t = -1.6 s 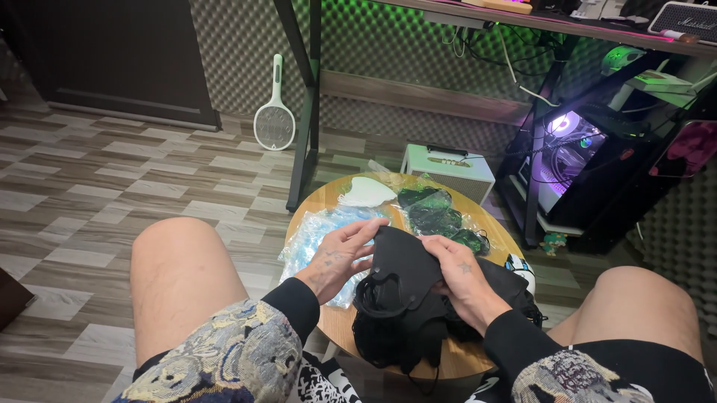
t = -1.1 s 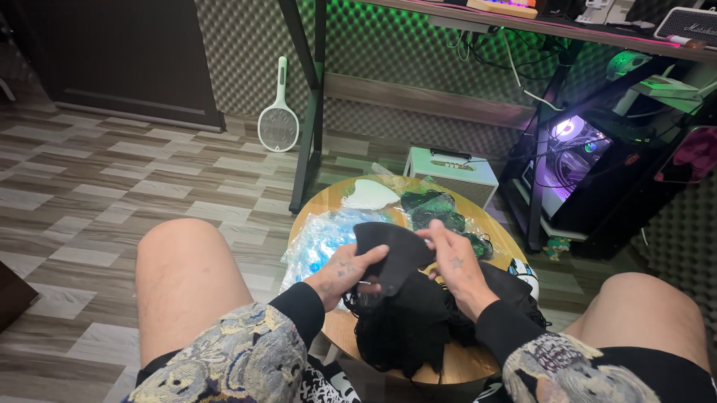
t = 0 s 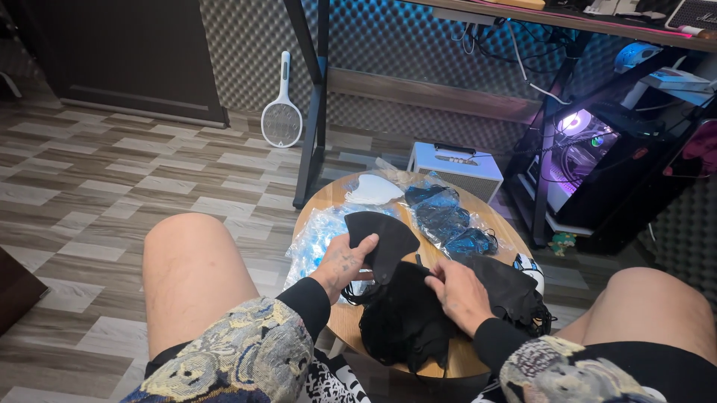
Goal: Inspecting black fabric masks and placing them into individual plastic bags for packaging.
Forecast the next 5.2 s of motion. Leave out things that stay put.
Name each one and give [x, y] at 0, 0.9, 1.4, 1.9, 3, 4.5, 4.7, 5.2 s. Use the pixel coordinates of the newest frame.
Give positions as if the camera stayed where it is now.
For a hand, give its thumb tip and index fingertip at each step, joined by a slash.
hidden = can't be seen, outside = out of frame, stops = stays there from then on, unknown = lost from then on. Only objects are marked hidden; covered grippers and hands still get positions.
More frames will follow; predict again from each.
stack of black fabric masks: [382, 242] [383, 254] [388, 255] [407, 262] [384, 249] [374, 242] [374, 241] [380, 251]
black fabric mask: [410, 291] [407, 258] [405, 255] hidden hidden hidden hidden hidden
black fabric mask: hidden hidden hidden hidden [412, 297] [428, 291] [421, 294] [410, 268]
left hand: [376, 234]/[371, 240] [410, 242]/[405, 254] [383, 207]/[404, 241] [384, 212]/[393, 219] [383, 234]/[379, 241] [368, 226]/[362, 234] [375, 229]/[368, 237] [414, 252]/[410, 259]
right hand: [430, 280]/[435, 282] [419, 235]/[421, 230] [419, 230]/[424, 226] [433, 233]/[423, 238] [430, 265]/[427, 267] [446, 277]/[441, 275] [440, 278]/[437, 283] [424, 254]/[429, 244]

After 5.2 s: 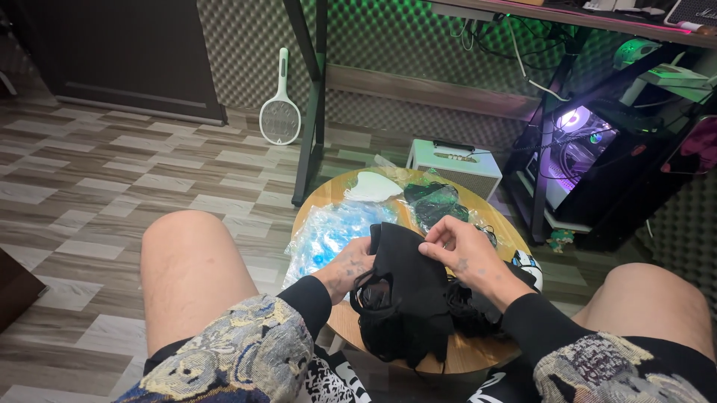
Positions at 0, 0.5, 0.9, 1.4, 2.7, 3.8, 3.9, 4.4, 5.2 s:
stack of black fabric masks: [379, 249] [386, 247] [403, 264] [403, 264] [382, 233] [379, 242] [385, 248] [391, 248] [399, 263]
black fabric mask: hidden hidden hidden hidden [401, 290] [407, 265] [405, 255] [410, 261] hidden
left hand: [413, 249]/[409, 257] [411, 223]/[407, 251] [399, 215]/[398, 224] [384, 210]/[394, 216] [379, 227]/[375, 236] [400, 240]/[395, 250] [411, 245]/[404, 255] [408, 216]/[409, 245] [385, 206]/[396, 215]
right hand: [423, 251]/[428, 241] [423, 248]/[428, 238] [432, 236]/[422, 234] [428, 240]/[420, 243] [409, 302]/[421, 274] [416, 241]/[416, 236] [415, 233]/[418, 229] [418, 231]/[422, 229] [417, 238]/[408, 246]

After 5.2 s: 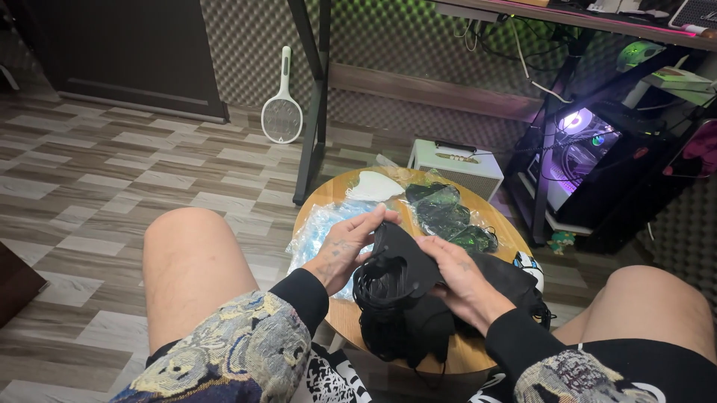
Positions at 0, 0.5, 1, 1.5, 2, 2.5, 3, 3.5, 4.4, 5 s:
stack of black fabric masks: [400, 262] [404, 256] [447, 262] [450, 272] [444, 259] [422, 255] [470, 221] [452, 280] [511, 214] [480, 233]
clear plastic bag: hidden hidden [343, 242] [341, 243] [367, 223] [362, 232] [416, 197] [407, 238] [432, 237] [424, 271]
left hand: [386, 205]/[397, 214] [404, 246]/[400, 250] [315, 262]/[291, 259] [321, 261]/[308, 259] [384, 219]/[383, 220] [349, 244]/[351, 235] [365, 249]/[351, 243] [389, 199]/[382, 194] [440, 227]/[453, 199] [465, 248]/[473, 211]
right hand: [418, 237]/[408, 246] [436, 235]/[419, 249] [458, 245]/[446, 260] [459, 257]/[456, 271] [453, 236]/[442, 251] [431, 231]/[425, 245] [480, 197]/[477, 203] [455, 264]/[455, 272] [512, 198]/[492, 196] [467, 234]/[462, 231]

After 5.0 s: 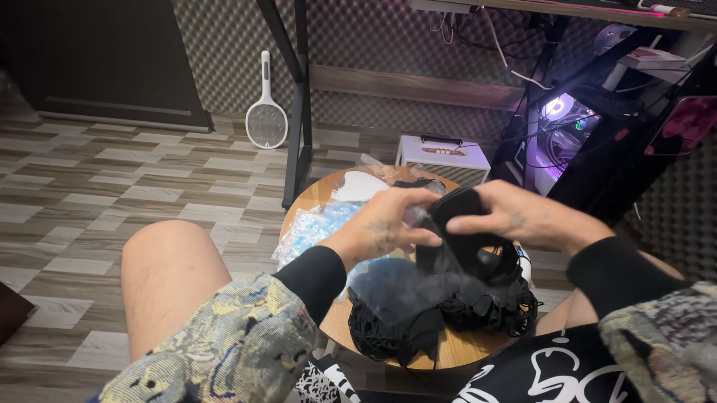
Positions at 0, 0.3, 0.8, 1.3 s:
stack of black fabric masks: [455, 227] [436, 229] [420, 237] [407, 225]
clear plastic bag: [406, 269] [405, 263] [411, 246] [419, 236]
left hand: [441, 244]/[448, 206] [428, 235]/[436, 197] [429, 184]/[404, 132] [429, 222]/[418, 210]
right hand: [442, 229]/[438, 226] [452, 239]/[444, 241] [438, 247]/[432, 254] [431, 224]/[431, 226]

